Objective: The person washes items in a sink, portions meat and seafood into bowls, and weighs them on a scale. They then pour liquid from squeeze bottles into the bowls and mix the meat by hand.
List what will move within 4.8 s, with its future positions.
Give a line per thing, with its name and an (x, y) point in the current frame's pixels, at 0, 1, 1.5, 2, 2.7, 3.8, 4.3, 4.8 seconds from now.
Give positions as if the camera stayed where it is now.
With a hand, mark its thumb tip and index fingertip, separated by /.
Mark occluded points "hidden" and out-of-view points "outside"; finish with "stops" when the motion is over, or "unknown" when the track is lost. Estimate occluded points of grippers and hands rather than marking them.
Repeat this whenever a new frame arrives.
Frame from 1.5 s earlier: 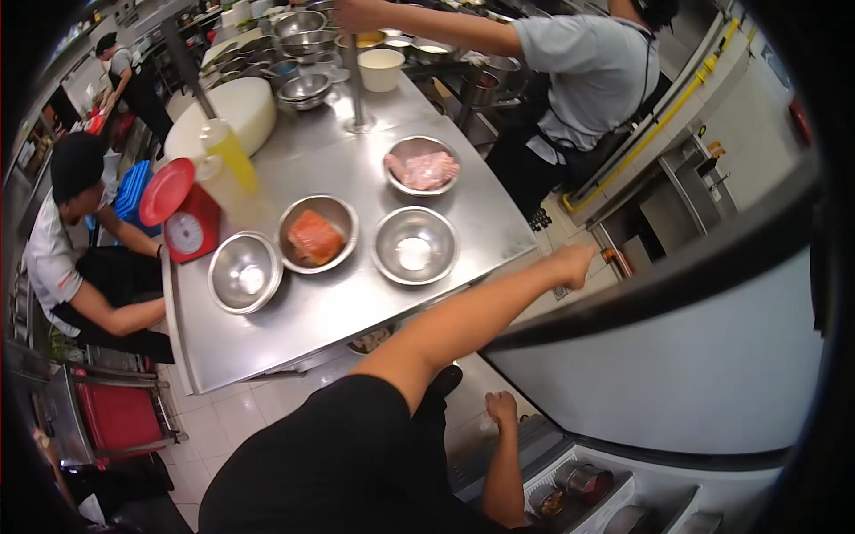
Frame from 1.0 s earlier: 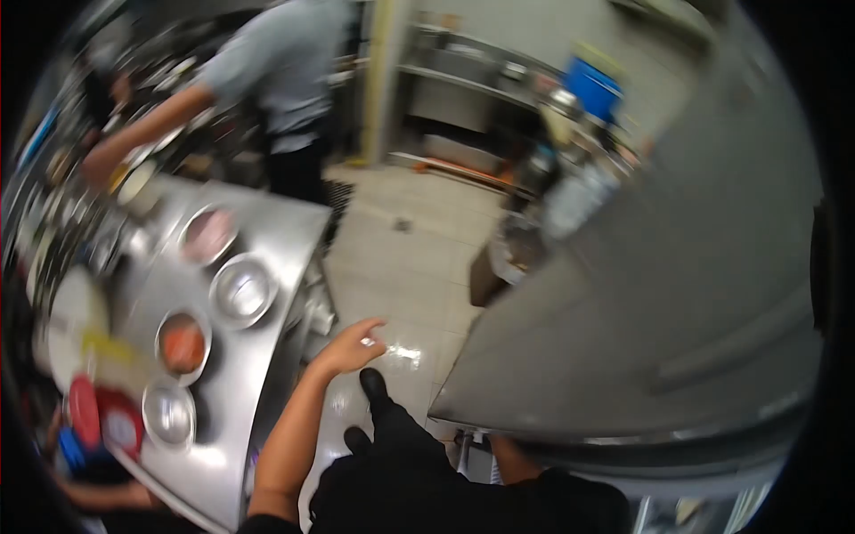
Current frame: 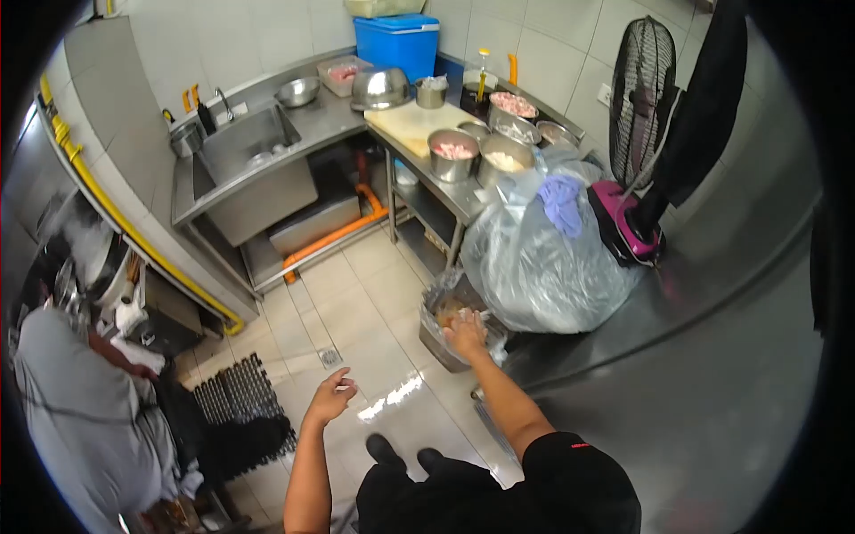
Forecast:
steel mixing bowl: hidden (244, 138) (257, 163) (265, 184) (234, 144) (230, 141) hidden hidden
left hand: (356, 390)/(350, 373) (216, 147)/(215, 149) (250, 170)/(246, 173) (259, 196)/(258, 199) (221, 149)/(222, 145) (227, 147)/(226, 147) unknown
right hand: (450, 326)/(457, 314) (259, 113)/(254, 125) (231, 105)/(231, 109) (235, 109)/(238, 110) (225, 143)/(227, 150) (235, 120)/(237, 118) unknown

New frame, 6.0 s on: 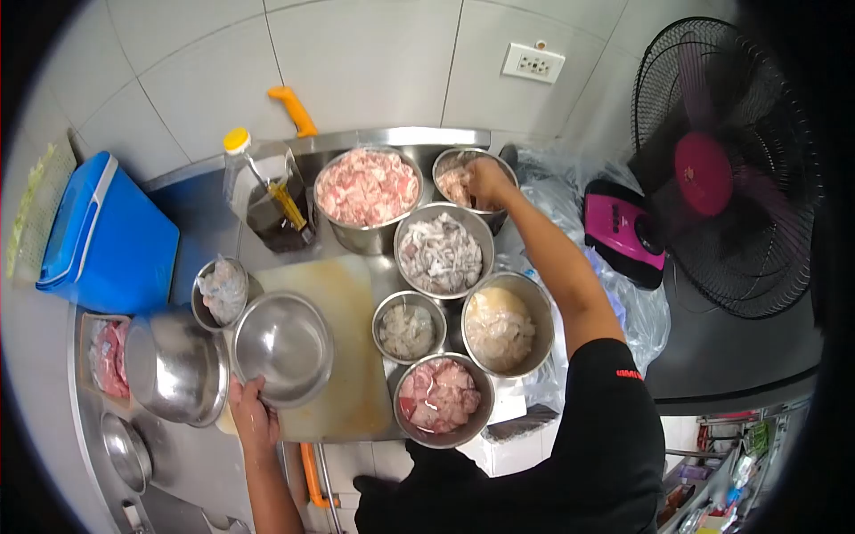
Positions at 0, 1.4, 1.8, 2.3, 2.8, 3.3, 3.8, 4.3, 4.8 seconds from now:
steel mixing bowl: (282, 348) (434, 197) (466, 182) (521, 322) (608, 513) (670, 533) hidden (731, 515) (731, 513)
portion of raw chicken pieces: (456, 182) (496, 113) (465, 182) (519, 325) (603, 517) outside hidden (730, 515) (730, 512)
left hand: (261, 381)/(251, 362) (423, 211)/(399, 186) (445, 208)/(431, 177) (471, 342)/(469, 315) (608, 504)/(606, 502) (682, 517)/(678, 518) (742, 501)/(739, 502) stops
right hand: (468, 184)/(470, 178) (492, 103)/(483, 98) (477, 181)/(453, 162) (586, 330)/(574, 316) outside outside outside outside (711, 533)/(708, 533)

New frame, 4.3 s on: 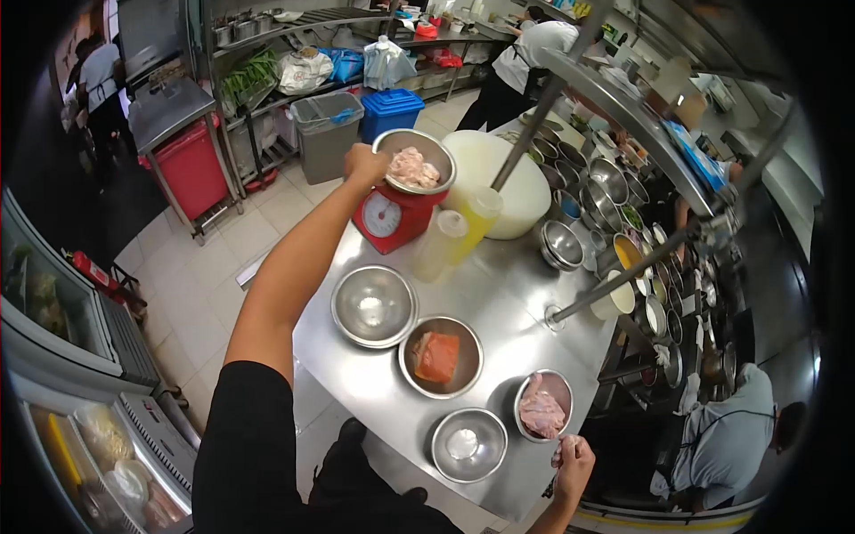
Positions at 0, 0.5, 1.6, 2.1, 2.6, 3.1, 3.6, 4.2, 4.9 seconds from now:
steel mixing bowl: (413, 162) (407, 166) (387, 162) (387, 161) (391, 163) (386, 162) (387, 164) (387, 164) (395, 165)
portion of raw chicken pieces: (413, 167) (406, 173) (387, 172) (392, 169) (398, 170) (386, 172) (391, 177) (385, 173) (399, 184)
handful of raw chicken pieces: hidden hidden hidden (408, 143) (414, 127) (404, 130) (388, 157) (418, 114) hidden
left hand: (383, 157)/(376, 161) (378, 162)/(373, 167) (373, 162)/(371, 165) (371, 166)/(368, 169) (373, 169)/(369, 173) (369, 161)/(369, 170) stops
right hand: (568, 437)/(562, 442) (525, 399)/(518, 407) (389, 179)/(385, 159) (403, 153)/(406, 149) (399, 127)/(411, 130) (398, 133)/(399, 133) (382, 162)/(391, 156) (413, 106)/(410, 108) (378, 169)/(389, 168)

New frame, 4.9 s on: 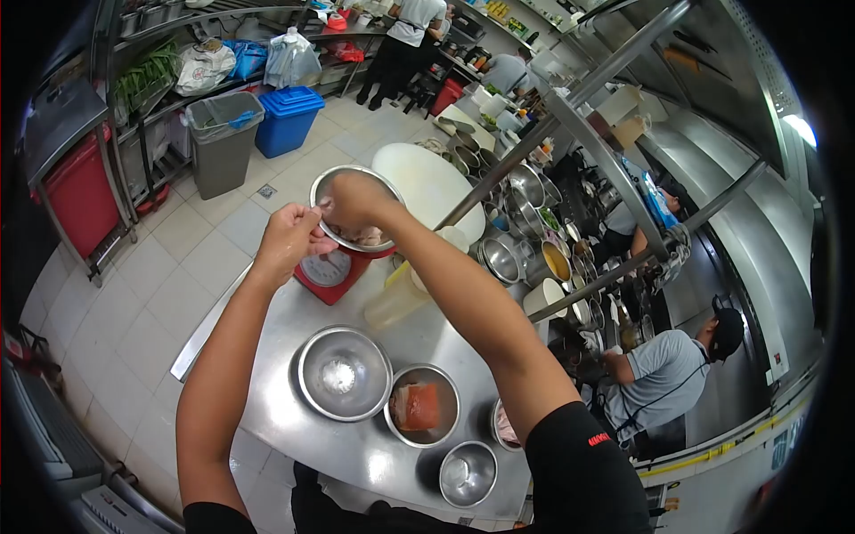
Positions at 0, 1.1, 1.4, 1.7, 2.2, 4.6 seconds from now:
steel mixing bowl: (357, 210) (358, 209) (344, 216) (276, 451) (366, 438) hidden
portion of raw chicken pieces: (363, 235) (360, 219) (345, 229) (279, 455) (363, 441) hidden
handful of raw chicken pieces: hidden (439, 141) (564, 243) (605, 400) (571, 511) hidden
left hand: (317, 207)/(321, 218) (329, 203)/(320, 219) (306, 233)/(305, 237) (251, 467)/(255, 455) (358, 471)/(355, 465) outside
right hand: (329, 211)/(340, 208) (448, 116)/(437, 117) (599, 249)/(592, 247) (636, 398)/(631, 404) (595, 507)/(592, 511) unknown

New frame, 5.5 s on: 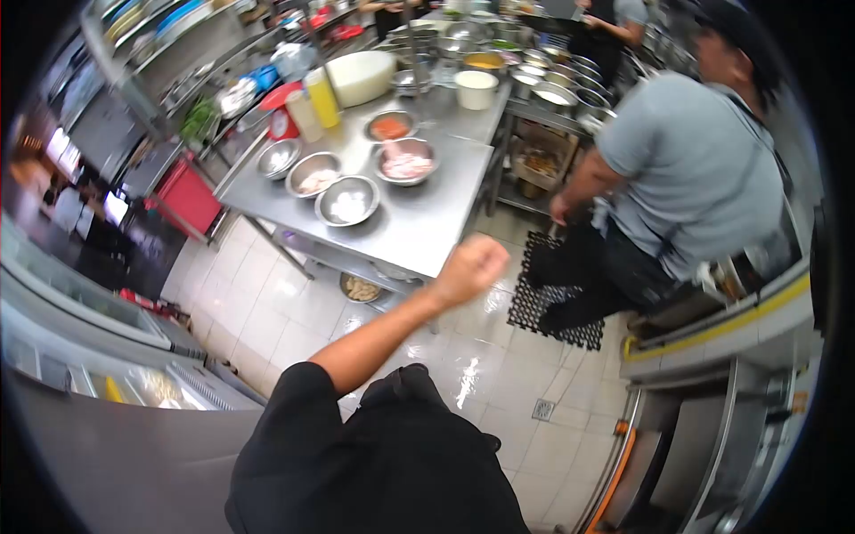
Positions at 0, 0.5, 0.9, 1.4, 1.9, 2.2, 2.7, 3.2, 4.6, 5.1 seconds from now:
steel mixing bowl: (347, 202) (347, 202) (347, 202) (342, 156) (374, 90) (397, 71) (373, 65) (373, 65) hidden hidden
steel mixing bowl: (278, 158) (278, 158) (278, 158) (278, 158) (278, 158) (278, 158) (279, 161) (275, 166) (411, 73) (411, 73)
steel mixing bowl: hidden hidden hidden hidden hidden hidden hidden (281, 178) (281, 178) (268, 165)
left hand: (501, 258)/(500, 258) (262, 172)/(256, 179) (308, 194)/(299, 213) (311, 163)/(310, 166) (357, 90)/(357, 97) (389, 78)/(387, 80) (264, 162)/(258, 161) (251, 166)/(247, 169) (358, 71)/(355, 80) (248, 173)/(247, 169)
right hand: outside (631, 423)/(627, 421) (605, 386)/(597, 388) (618, 372)/(606, 380) (546, 300)/(540, 300) (532, 258)/(526, 265) (555, 241)/(549, 245) (556, 241)/(551, 246) (538, 330)/(531, 329) (548, 264)/(542, 265)

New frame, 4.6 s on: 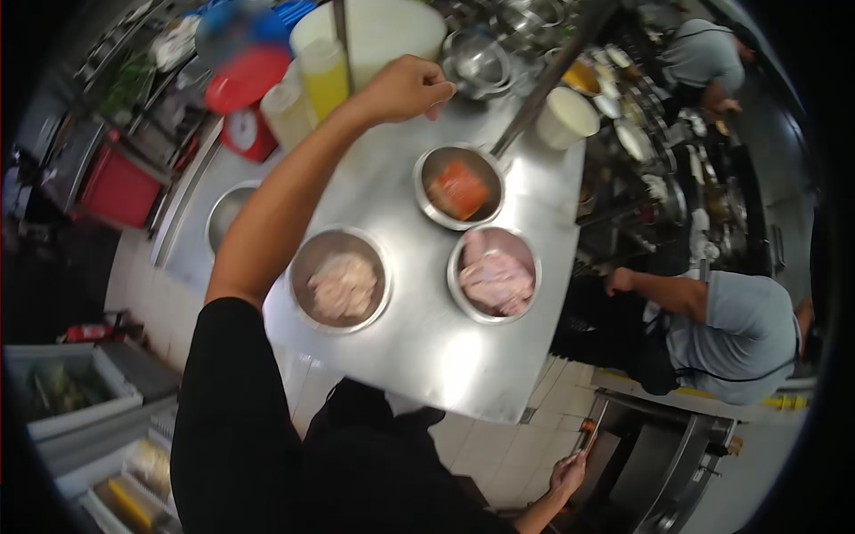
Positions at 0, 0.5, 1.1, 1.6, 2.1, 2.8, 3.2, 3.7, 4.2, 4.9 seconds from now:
steel mixing bowl: (339, 279) (339, 279) (339, 279) (339, 279) (339, 279) (325, 293) (377, 267) hidden hidden hidden
steel mixing bowl: (231, 214) (238, 229) (386, 146) (393, 118) (397, 114) (221, 282) (301, 313) (572, 510) outside outside
steel mixing bowl: hidden (255, 256) (388, 172) (391, 133) (403, 118) (403, 118) (403, 118) hidden hidden hidden
portion of raw chicken pieces: (342, 286) (342, 286) (342, 286) (342, 286) (342, 286) (333, 297) (381, 276) hidden hidden hidden
left hand: (452, 86)/(435, 100) (203, 246)/(198, 232) (339, 159)/(333, 161) (365, 136)/(366, 133) (353, 128)/(359, 134) (195, 309)/(201, 308) (256, 334)/(253, 295) (574, 502)/(590, 492) outside outside
right hand: (585, 453)/(580, 452) (608, 399)/(602, 399) (579, 418)/(575, 417) (529, 461)/(524, 459) (565, 447)/(560, 447) (374, 273)/(386, 276) (477, 312)/(467, 317) outside outside outside

